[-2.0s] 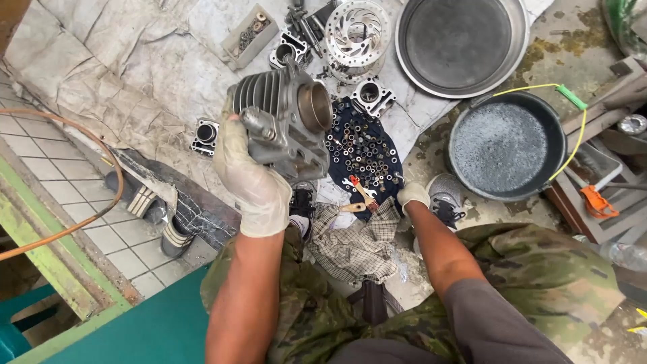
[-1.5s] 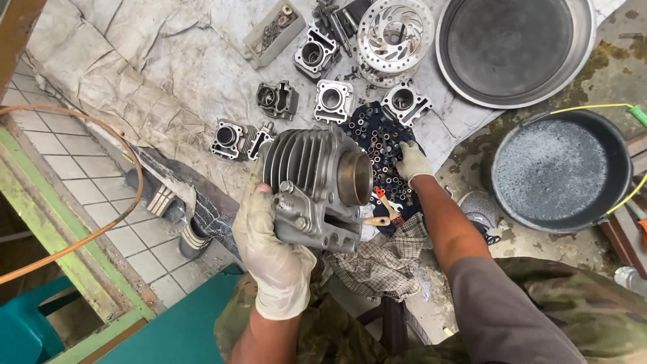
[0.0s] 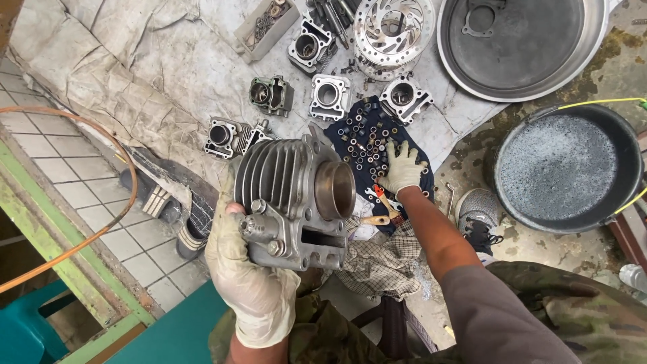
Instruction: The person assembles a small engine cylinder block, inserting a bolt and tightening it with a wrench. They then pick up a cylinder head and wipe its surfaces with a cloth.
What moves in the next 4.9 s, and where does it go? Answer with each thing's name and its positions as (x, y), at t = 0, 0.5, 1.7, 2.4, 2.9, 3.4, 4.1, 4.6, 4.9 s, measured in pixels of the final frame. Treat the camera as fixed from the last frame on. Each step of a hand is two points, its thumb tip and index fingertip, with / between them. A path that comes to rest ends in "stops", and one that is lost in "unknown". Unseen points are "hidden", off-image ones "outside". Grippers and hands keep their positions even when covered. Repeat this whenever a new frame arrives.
finned engine cylinder block: (295, 202) (291, 197) (292, 198) (322, 199) (301, 195) (310, 198) (317, 196) stops
handful of small dark bushings: hidden (395, 149) (487, 86) (508, 52) stops
handful of small dark bushings: hidden hidden hidden hidden hidden (382, 145) (382, 157) (385, 159) (440, 120)
silver hex bolt: (275, 247) (276, 246) (282, 247) (315, 242) (294, 244) (300, 243) (309, 239) stops
left hand: (229, 212)/(244, 214) (229, 210)/(229, 190) (234, 205)/(231, 173) (269, 204)/(270, 177) (242, 207)/(235, 176) (255, 205)/(250, 175) (265, 199)/(267, 175) (265, 200)/(269, 173) (269, 206)/(272, 188)
right hand: (375, 182)/(391, 142) (386, 169)/(389, 150) (491, 86)/(499, 81) (376, 165)/(378, 139) (368, 174)/(369, 148) (381, 162)/(373, 149) (370, 179)/(374, 163) (381, 169)/(378, 163) (440, 111)/(441, 108)

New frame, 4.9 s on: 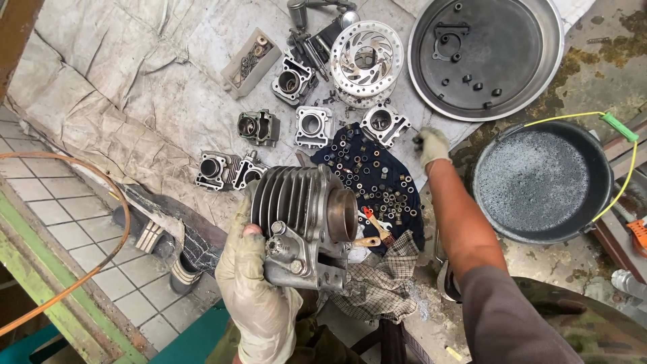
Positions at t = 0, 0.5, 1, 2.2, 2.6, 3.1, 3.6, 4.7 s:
finned engine cylinder block: (302, 224) (305, 219) (299, 227) (366, 183) (367, 198) (330, 218) (324, 243) (322, 221)
handful of small dark bushings: (420, 141) (454, 87) stops
dark brown plastic stool: (389, 342) (389, 342) outside (396, 338) (397, 338) (390, 346) (391, 353) (391, 342)
silver hex bolt: (296, 266) (303, 252) (298, 237) (356, 190) (361, 201) (316, 221) (302, 245) (294, 255)
left hand: (252, 236)/(255, 218) (258, 225)/(249, 193) (247, 239)/(248, 196) (322, 185)/(312, 153) (322, 197)/(323, 166) (286, 217)/(286, 190) (270, 245)/(284, 243) (264, 246)/(258, 225)
right hand: (419, 132)/(421, 129) (457, 104)/(470, 102) (353, 331)/(350, 319) (360, 353)/(363, 341) (359, 355)/(360, 341) outside/(358, 360) outside (393, 220)/(407, 193)

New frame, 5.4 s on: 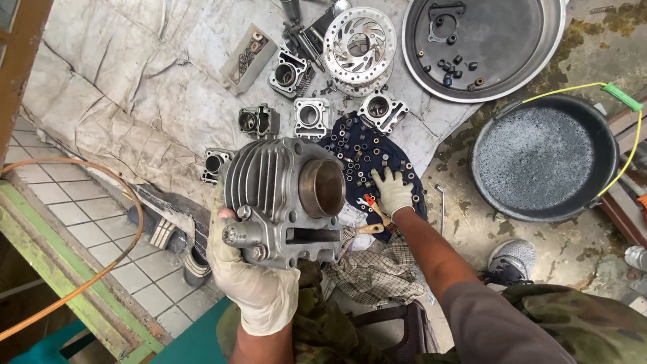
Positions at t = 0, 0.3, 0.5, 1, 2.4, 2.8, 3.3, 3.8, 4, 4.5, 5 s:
finned engine cylinder block: (284, 202) (289, 200) (288, 201) (299, 199) (315, 195) (311, 200) (312, 201) (316, 200) (312, 198) (303, 194) (300, 194)
handful of small metal bushings: hidden hidden (387, 177) (404, 154) (482, 30) stops
handful of small metal bushings: hidden hidden hidden hidden hidden hidden (415, 165) (410, 158) (412, 160) (408, 168) (430, 153)
silver hex bolt: (258, 253) (263, 248) (263, 249) (277, 246) (298, 233) (293, 237) (295, 245) (300, 242) (294, 241) (282, 235) (281, 234)
left hand: (231, 233)/(223, 216) (240, 229)/(228, 213) (236, 230)/(228, 214) (239, 216)/(239, 201) (261, 204)/(261, 178) (255, 209)/(261, 187) (255, 207)/(259, 183) (261, 205)/(273, 197) (254, 207)/(270, 204) (243, 204)/(254, 187) (242, 206)/(254, 194)
right hand: (377, 202)/(374, 169) (379, 200)/(375, 173) (388, 190)/(379, 183) (400, 157)/(403, 147) (437, 205)/(432, 197) (430, 209)/(433, 203) (406, 170)/(409, 166) (403, 168)/(397, 159) (401, 169)/(403, 160) (405, 177)/(396, 169) (415, 153)/(424, 148)

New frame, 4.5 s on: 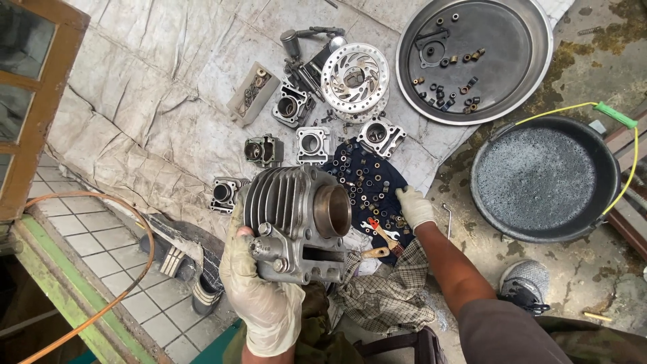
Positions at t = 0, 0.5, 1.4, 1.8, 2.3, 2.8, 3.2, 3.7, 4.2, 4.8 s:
finned engine cylinder block: (298, 223) (295, 224) (301, 223) (300, 222) (314, 221) (308, 224) (313, 221) (327, 216) (389, 273) (487, 293)
handful of small metal bushings: (404, 193) (426, 177) (416, 86) (416, 86) (416, 86) (416, 86) (416, 86) hidden hidden hidden
handful of small metal bushings: hidden hidden hidden (402, 221) (393, 214) (400, 213) (437, 145) (442, 110) hidden hidden
silver hex bolt: (279, 265) (277, 264) (288, 258) (288, 254) (302, 249) (299, 249) (306, 246) (334, 241) (411, 296) (507, 325)
left hand: (240, 236)/(252, 218) (239, 238)/(251, 226) (251, 232)/(254, 206) (249, 229)/(249, 200) (263, 226)/(274, 210) (260, 227)/(260, 203) (266, 226)/(262, 201) (290, 215)/(279, 188) (357, 265)/(356, 225) (467, 290)/(466, 253)
right hand: (408, 199)/(398, 192) (417, 175)/(425, 170) (385, 222)/(371, 202) (392, 234)/(393, 222) (396, 219)/(390, 217) (397, 216)/(390, 211) (437, 135)/(439, 134) (436, 128)/(434, 117) (449, 322)/(450, 281) (497, 344)/(519, 325)

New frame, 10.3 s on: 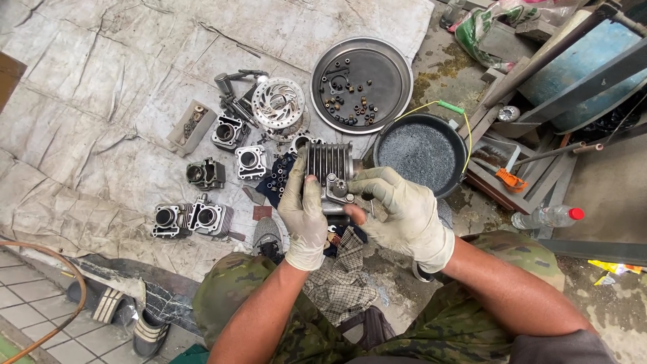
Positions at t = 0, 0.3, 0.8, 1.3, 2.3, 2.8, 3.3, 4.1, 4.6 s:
finned engine cylinder block: (330, 179) (331, 180) (333, 180) (334, 181) (343, 183) stops
silver hex bolt: (350, 197) (351, 198) (351, 198) (353, 199) (361, 203) (361, 204) (361, 203) (371, 195) (360, 203)
left hand: (314, 178)/(308, 156) (314, 177)/(306, 155) (315, 177)/(309, 156) (317, 177)/(310, 156) (325, 180)/(323, 157) (326, 181)/(321, 158) (326, 179)/(320, 156) (336, 184)/(305, 151) (325, 181)/(309, 155)
right hand: (347, 205)/(352, 194) (351, 204)/(355, 196) (347, 209)/(355, 193) (352, 204)/(360, 196) (357, 213)/(368, 194) (359, 208)/(363, 201) (362, 206)/(362, 197) (370, 200)/(366, 186) (364, 205)/(363, 199)

